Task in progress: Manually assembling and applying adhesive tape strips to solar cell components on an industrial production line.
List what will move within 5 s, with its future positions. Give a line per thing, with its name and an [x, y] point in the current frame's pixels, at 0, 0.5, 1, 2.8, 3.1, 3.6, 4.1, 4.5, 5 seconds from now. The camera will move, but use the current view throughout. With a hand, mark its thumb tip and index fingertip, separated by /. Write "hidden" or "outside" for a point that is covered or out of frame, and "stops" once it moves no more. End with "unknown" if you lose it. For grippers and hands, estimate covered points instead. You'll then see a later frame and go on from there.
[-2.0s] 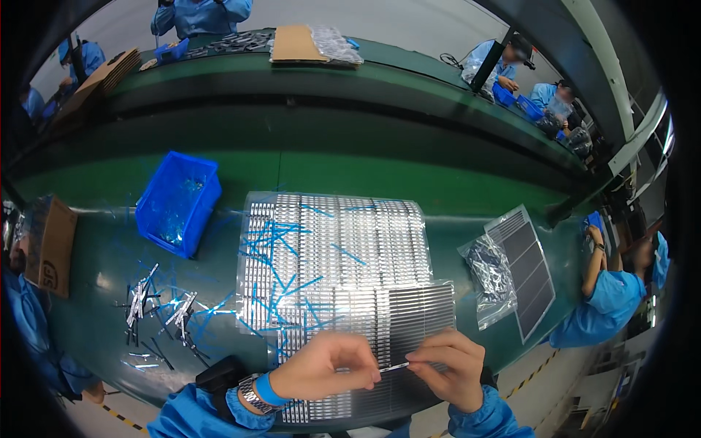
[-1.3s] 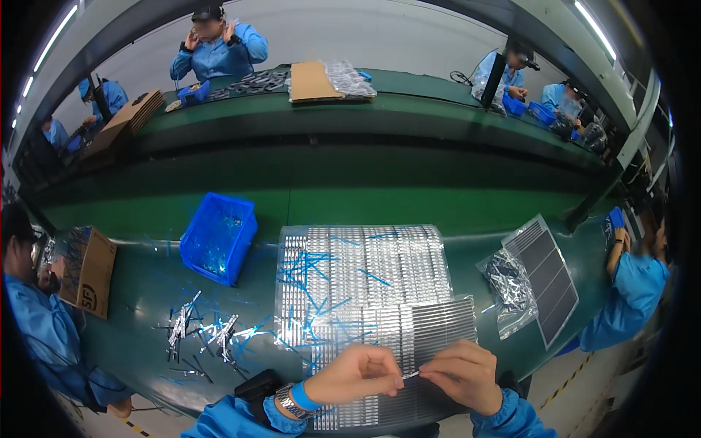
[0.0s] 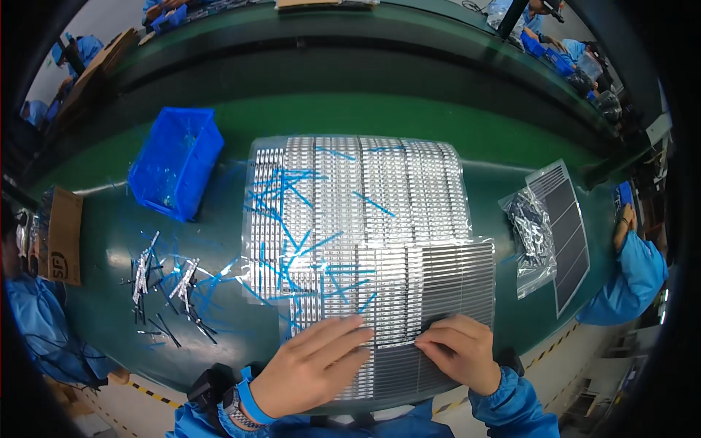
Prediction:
right hand: [418, 347]/[421, 338] [420, 351]/[423, 343] [420, 353]/[422, 343] [420, 347]/[420, 337] [421, 343]/[423, 333] [417, 343]/[426, 328] [425, 338]/[437, 327] [421, 337]/[431, 326] [426, 339]/[438, 328]

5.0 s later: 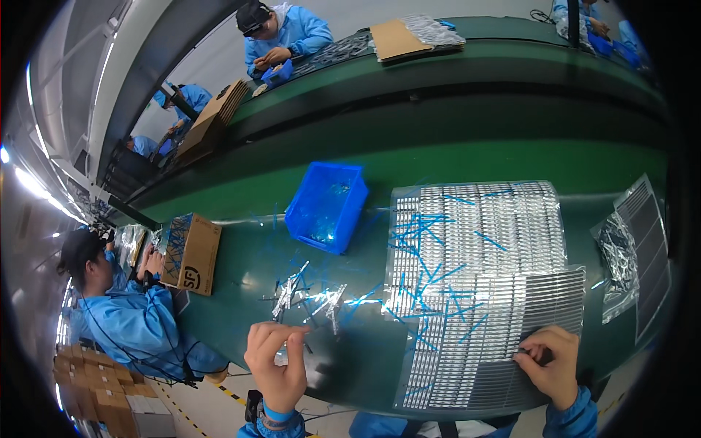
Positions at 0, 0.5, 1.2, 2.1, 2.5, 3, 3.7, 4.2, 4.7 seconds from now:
thin silver strip: [306, 343] [498, 353] [500, 362] [504, 356] [503, 357] [544, 328] [521, 357] [497, 370] [493, 372]
left hand: [305, 332]/[310, 335] [488, 350]/[491, 345] [494, 365]/[491, 359] [488, 361]/[489, 360] [487, 363]/[488, 360] [416, 327]/[418, 321] [375, 299]/[376, 272] [457, 377]/[464, 367] [456, 379]/[464, 370]
right hand: [518, 358]/[529, 348] [506, 363]/[512, 351] [505, 364]/[505, 356] [517, 359]/[522, 340] [514, 362]/[516, 350] [553, 335]/[563, 334] [529, 353]/[535, 347] [514, 370]/[518, 362] [512, 376]/[516, 368]

